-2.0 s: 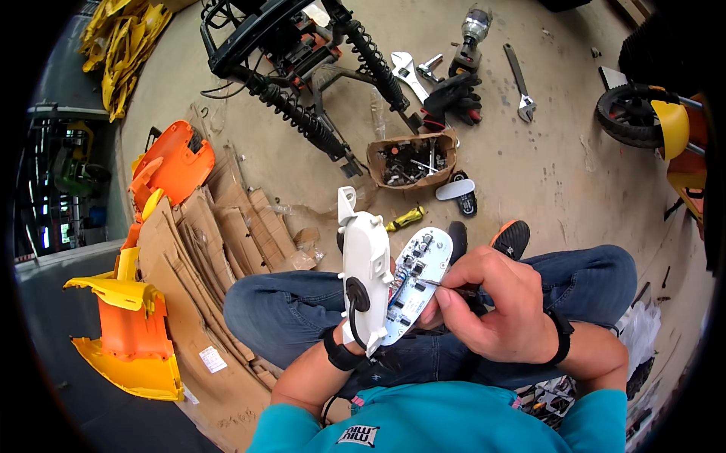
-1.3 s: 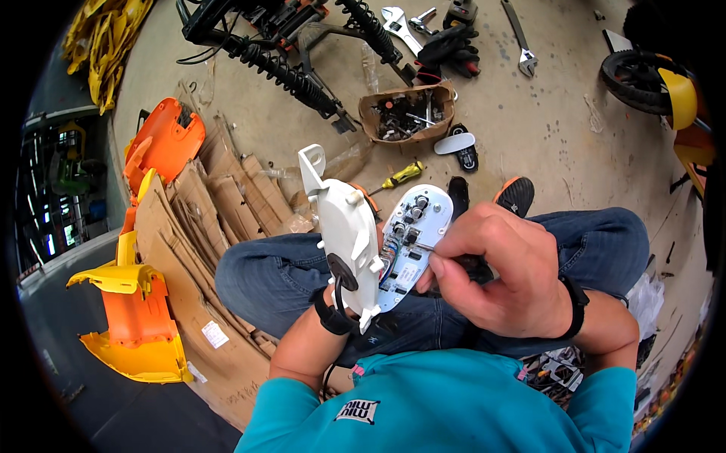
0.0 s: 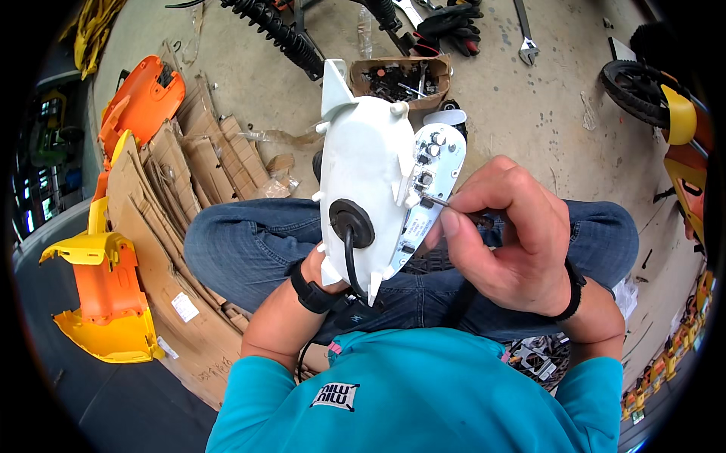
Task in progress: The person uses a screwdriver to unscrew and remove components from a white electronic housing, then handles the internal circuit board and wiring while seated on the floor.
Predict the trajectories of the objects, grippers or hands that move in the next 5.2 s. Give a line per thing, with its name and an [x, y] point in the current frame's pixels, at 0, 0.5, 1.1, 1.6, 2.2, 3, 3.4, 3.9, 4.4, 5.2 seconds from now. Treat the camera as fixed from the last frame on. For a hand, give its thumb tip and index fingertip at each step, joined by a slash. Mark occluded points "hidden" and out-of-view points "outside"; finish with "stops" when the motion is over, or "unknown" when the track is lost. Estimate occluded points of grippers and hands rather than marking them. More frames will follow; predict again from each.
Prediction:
small dark screwdriver: [463, 210] [462, 210] [463, 210] [462, 211] [462, 210] [466, 181] [462, 190] stops
left hand: [432, 224]/[416, 198] [431, 228]/[417, 188] [420, 220]/[423, 188] [395, 188]/[419, 182] [385, 183]/[426, 191] [396, 220]/[441, 182] [417, 219]/[432, 178] [419, 211]/[430, 169] [424, 205]/[433, 167] [425, 203]/[435, 170]
right hand: [451, 215]/[464, 209] [451, 216]/[460, 212] [454, 216]/[463, 210] [454, 216]/[461, 210] [454, 214]/[464, 211] [476, 207]/[454, 170] [470, 208]/[456, 174] [462, 205]/[456, 174] [454, 209]/[454, 180] [456, 204]/[455, 178]

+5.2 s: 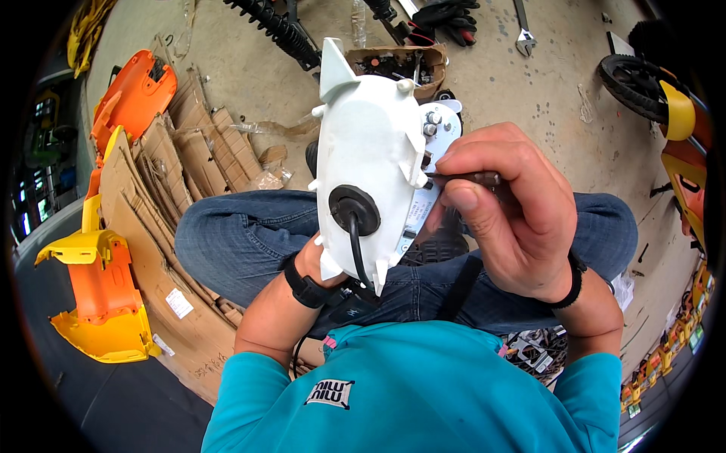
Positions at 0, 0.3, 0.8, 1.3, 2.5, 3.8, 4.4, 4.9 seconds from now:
left hand: [420, 192]/[430, 159] [421, 192]/[431, 161] [418, 195]/[429, 169] [420, 197]/[428, 174] [423, 206]/[428, 174] [430, 224]/[424, 169] [425, 220]/[423, 161] [426, 222]/[423, 175]

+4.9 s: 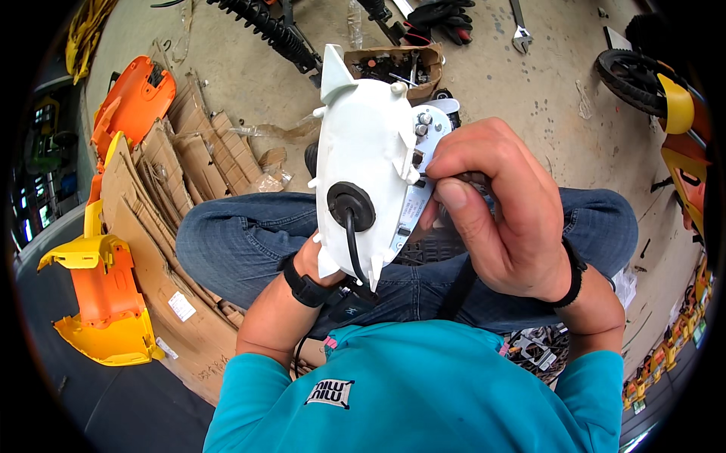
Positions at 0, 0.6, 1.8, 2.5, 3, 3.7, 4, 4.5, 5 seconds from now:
left hand: [423, 221]/[419, 175] [420, 205]/[424, 168] [427, 212]/[427, 164] [421, 218]/[421, 170] [418, 219]/[419, 171] [424, 212]/[426, 171] [428, 213]/[431, 168] [428, 227]/[434, 178] [435, 226]/[439, 171]

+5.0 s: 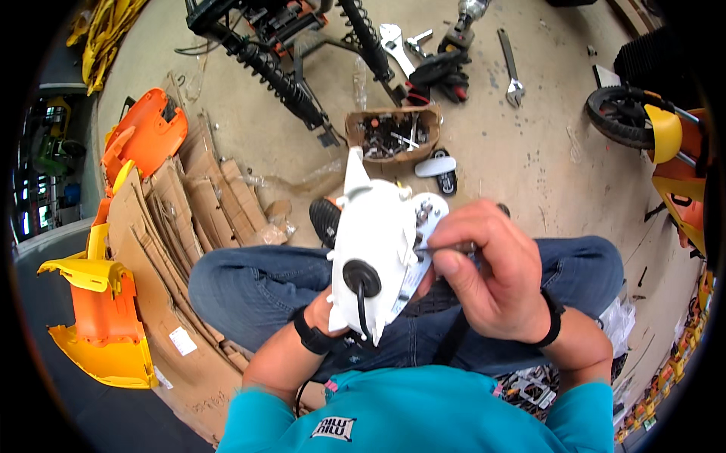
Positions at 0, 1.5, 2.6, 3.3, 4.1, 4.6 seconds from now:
white housing with wired circuit board: [378, 251] [378, 235] stops
left hand: [429, 286]/[433, 239] [400, 277]/[397, 230] [369, 232]/[418, 227] [389, 276]/[411, 235] [401, 270]/[418, 231] [405, 269]/[416, 228]
right hand: [438, 259]/[440, 243] [452, 252]/[436, 236] [452, 256]/[439, 234] [446, 260]/[433, 241] stops

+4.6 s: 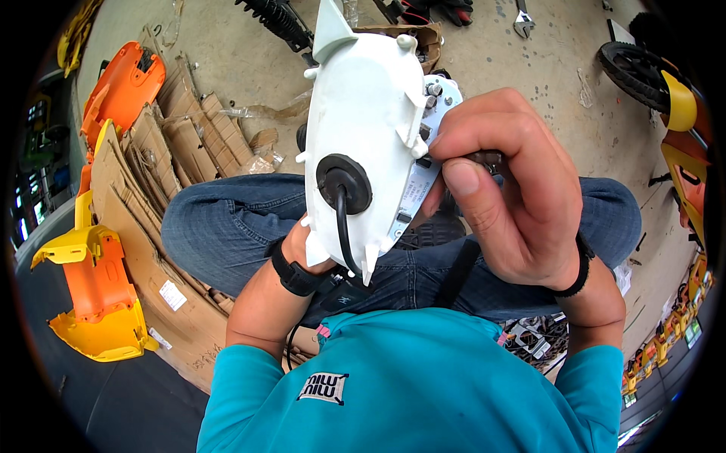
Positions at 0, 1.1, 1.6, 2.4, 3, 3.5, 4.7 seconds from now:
white housing with wired circuit board: [371, 144] [370, 142] [367, 139] [360, 139] [362, 139] [362, 139] [359, 163]
small dark screwdriver: [465, 157] [468, 146] [461, 146] [455, 146] [453, 148] [453, 153] [459, 162]
left hand: [406, 181]/[419, 132] [337, 126]/[407, 124] [360, 133]/[415, 139] [360, 126]/[413, 150] [360, 134]/[407, 151] [348, 113]/[410, 156] [339, 124]/[421, 163]
right hand: [464, 166]/[446, 139] [469, 160]/[452, 129] [463, 162]/[447, 132] [457, 164]/[452, 135] [453, 163]/[451, 137] [456, 168]/[450, 143] [452, 169]/[455, 152]

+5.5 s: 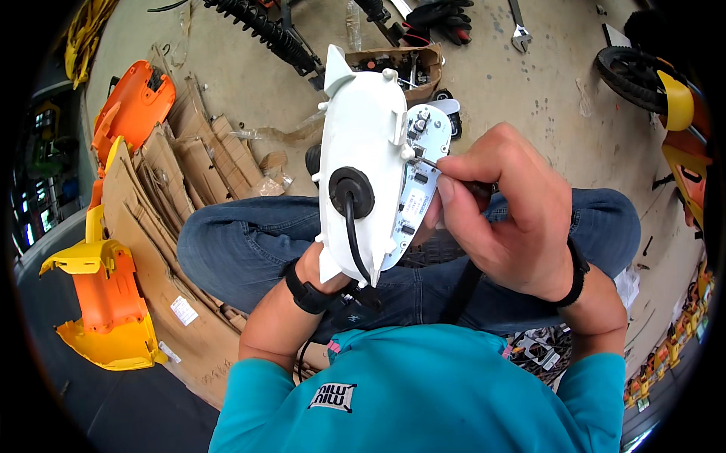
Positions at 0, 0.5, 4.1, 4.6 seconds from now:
small dark screwdriver: [455, 178] [461, 176] [446, 153] [442, 154]
right hand: [454, 181]/[457, 171] [453, 179]/[454, 164] [441, 167]/[438, 142] [438, 166]/[434, 145]

